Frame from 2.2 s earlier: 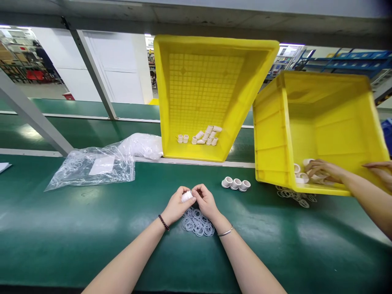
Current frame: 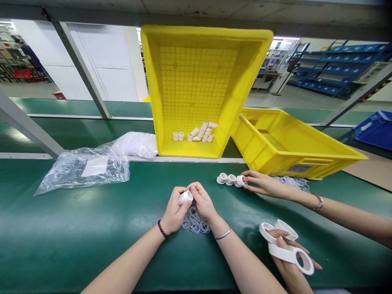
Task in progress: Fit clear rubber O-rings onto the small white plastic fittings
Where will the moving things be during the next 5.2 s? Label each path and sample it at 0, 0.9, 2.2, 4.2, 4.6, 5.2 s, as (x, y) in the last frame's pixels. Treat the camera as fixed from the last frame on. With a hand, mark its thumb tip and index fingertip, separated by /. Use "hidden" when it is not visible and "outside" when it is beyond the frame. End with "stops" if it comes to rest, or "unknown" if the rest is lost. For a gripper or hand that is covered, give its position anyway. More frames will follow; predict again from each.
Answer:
small white plastic fitting: (186, 198) (182, 195) (209, 181) hidden hidden hidden
left hand: (190, 200)/(189, 192) (181, 189)/(184, 190) (180, 196)/(181, 187) unknown
right hand: (193, 188)/(188, 190) (189, 190)/(184, 188) (210, 182)/(207, 174) (191, 212)/(191, 210) (187, 200)/(188, 201) (190, 186)/(188, 188)

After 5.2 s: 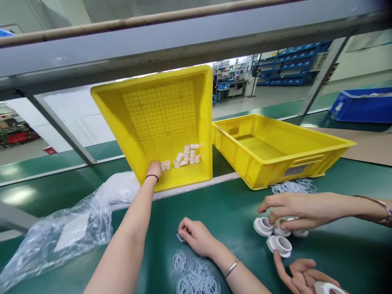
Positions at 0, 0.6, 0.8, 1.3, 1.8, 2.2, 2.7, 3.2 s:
small white plastic fitting: (162, 166) (159, 198) (166, 228) (171, 236) (175, 247) (177, 253) (176, 253) (170, 246)
clear rubber O-ring: (181, 238) (181, 245) (179, 248) (180, 243) hidden hidden hidden hidden
left hand: (162, 167)/(160, 166) (164, 201)/(155, 188) (171, 232)/(166, 220) (171, 240)/(173, 228) (179, 248)/(178, 240) (184, 256)/(182, 255) (181, 260)/(180, 245) (166, 242)/(172, 240)
right hand: (181, 233)/(180, 236) (183, 232)/(180, 230) (177, 247)/(177, 246) (179, 239)/(180, 241) (178, 241)/(177, 237) (179, 237)/(180, 239) (175, 237)/(178, 243) (174, 238)/(176, 239)

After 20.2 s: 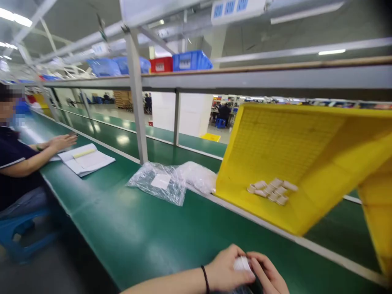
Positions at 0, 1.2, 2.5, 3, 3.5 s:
small white plastic fitting: (243, 265) (247, 257) (326, 272) (337, 289) (344, 290)
left hand: (253, 277)/(246, 259) (250, 270)/(246, 255) (226, 250)/(228, 237) (227, 251)/(229, 237) unknown
right hand: (251, 258)/(247, 254) (250, 254)/(249, 258) (305, 260)/(313, 260) (318, 278)/(344, 272) (235, 276)/(234, 269)

